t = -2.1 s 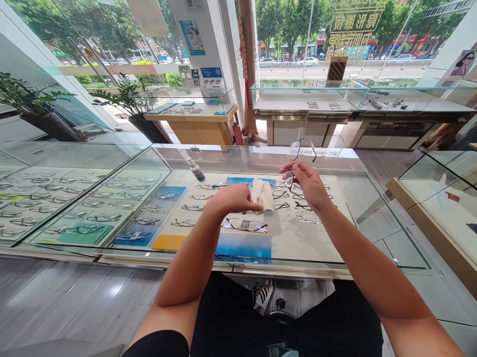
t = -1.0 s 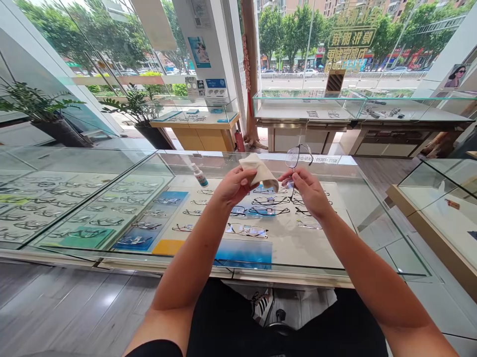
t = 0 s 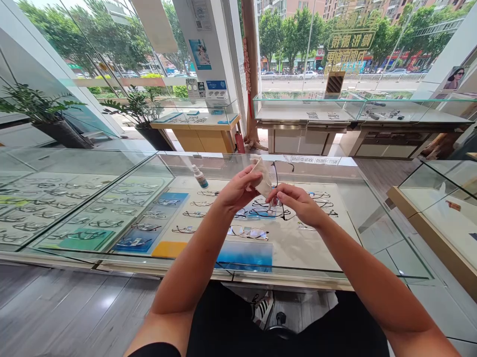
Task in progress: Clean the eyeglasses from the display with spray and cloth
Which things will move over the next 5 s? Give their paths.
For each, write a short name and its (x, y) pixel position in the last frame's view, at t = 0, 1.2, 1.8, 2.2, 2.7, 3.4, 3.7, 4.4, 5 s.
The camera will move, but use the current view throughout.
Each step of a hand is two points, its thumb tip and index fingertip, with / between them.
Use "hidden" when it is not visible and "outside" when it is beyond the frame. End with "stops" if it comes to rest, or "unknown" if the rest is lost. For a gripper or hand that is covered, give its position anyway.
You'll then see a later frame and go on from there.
beige cleaning cloth: (263, 178) (271, 177) (272, 179) (268, 183) (272, 187) (269, 188) (272, 185) (269, 185) (268, 188)
left hand: (263, 174)/(261, 173) (277, 179)/(273, 176) (282, 186)/(284, 182) (276, 177)/(273, 184) (270, 178)/(279, 178) (281, 184)/(272, 182) (277, 180)/(272, 176) (276, 179)/(273, 172) (281, 185)/(275, 181)
right hand: (276, 193)/(270, 202) (276, 194)/(272, 205) (279, 192)/(275, 205) (273, 198)/(269, 212) (281, 193)/(278, 204) (278, 194)/(277, 207) (280, 189)/(278, 202) stops

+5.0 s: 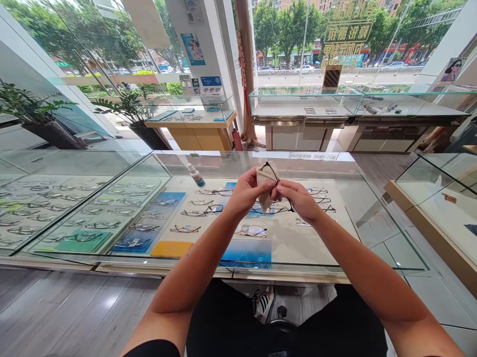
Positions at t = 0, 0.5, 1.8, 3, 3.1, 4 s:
dark thin-framed eyeglasses: (278, 182) (275, 187) (287, 178) (290, 174) (292, 174) (287, 174)
beige cleaning cloth: (265, 185) (265, 189) (270, 182) (281, 202) stops
left hand: (277, 182)/(271, 178) (270, 172)/(263, 186) (263, 166)/(274, 166) (280, 184)/(286, 194) (279, 184)/(286, 194) (280, 180)/(288, 193)
right hand: (276, 186)/(274, 199) (272, 192)/(275, 205) (286, 177)/(281, 189) (289, 172)/(281, 180) (291, 171)/(284, 179) (286, 172)/(280, 181)

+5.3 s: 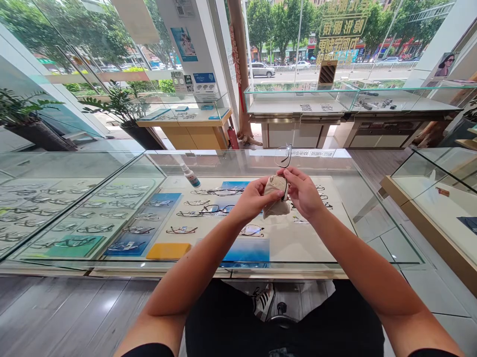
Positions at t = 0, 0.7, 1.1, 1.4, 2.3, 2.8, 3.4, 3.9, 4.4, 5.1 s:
dark thin-framed eyeglasses: (285, 173) (280, 175) (281, 176) (287, 173) (280, 175) (301, 159) (302, 157) (305, 158) (286, 104) (281, 102)
beige cleaning cloth: (276, 195) (266, 197) (270, 204) (275, 198) (267, 203) (254, 174) (255, 163) stops
left hand: (287, 195)/(284, 188) (278, 179)/(272, 187) (276, 176)/(280, 187) (283, 191)/(286, 192) (275, 174)/(279, 185) (258, 150)/(256, 162) (260, 155)/(254, 141) (297, 164)/(303, 135) (279, 126)/(253, 87) (273, 128)/(239, 87)
right hand: (283, 171)/(280, 175) (275, 178)/(276, 179) (279, 176)/(280, 179) (285, 171)/(286, 176) (277, 176)/(278, 182) (302, 158)/(302, 161) (303, 157)/(303, 161) (305, 160)/(306, 164) (320, 118)/(324, 93) (307, 128)/(320, 87)

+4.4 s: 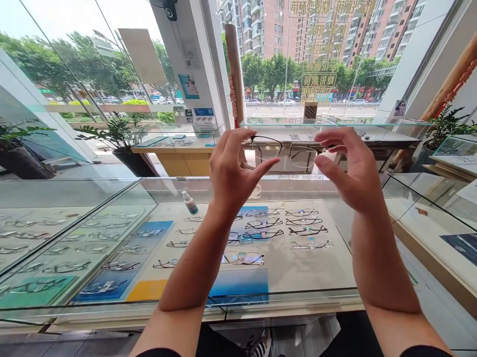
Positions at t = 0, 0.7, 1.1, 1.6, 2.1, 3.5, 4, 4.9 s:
left hand: (281, 163)/(261, 136) (277, 165)/(252, 137) (276, 163)/(257, 136) (275, 161)/(259, 137) (275, 162)/(259, 139) (273, 159)/(250, 137) (277, 157)/(251, 139) (268, 151)/(253, 136)
right hand: (313, 159)/(314, 141) (304, 165)/(311, 138) (308, 160)/(314, 135) (308, 159)/(317, 133) (306, 161)/(316, 137) (307, 158)/(314, 134) (305, 157)/(309, 135) (307, 154)/(311, 130)

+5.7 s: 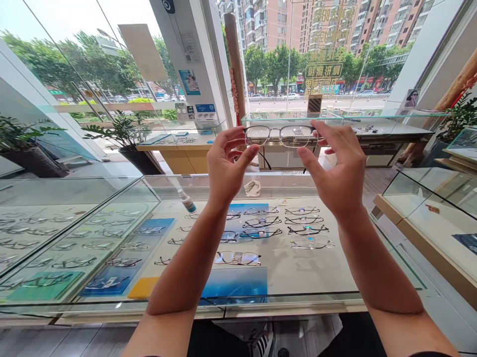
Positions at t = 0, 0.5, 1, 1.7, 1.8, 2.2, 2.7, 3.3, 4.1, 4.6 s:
dark thin-framed eyeglasses: (276, 135) (276, 136) (277, 136) (273, 134) (270, 135) (268, 137) (270, 140) (276, 143) (279, 144) (279, 146)
left hand: (260, 148)/(246, 131) (260, 149)/(247, 132) (262, 148)/(239, 131) (264, 150)/(235, 125) (263, 151)/(235, 126) (261, 154)/(228, 129) (264, 156)/(221, 131) (267, 161)/(233, 132) (272, 161)/(242, 131) (270, 160)/(242, 129)
right hand: (301, 150)/(305, 121) (301, 151)/(302, 123) (301, 150)/(305, 124) (297, 151)/(308, 112) (295, 153)/(305, 114) (293, 154)/(307, 113) (314, 144)/(305, 120) (321, 142)/(306, 133) (321, 141)/(305, 130) (315, 141)/(301, 135)

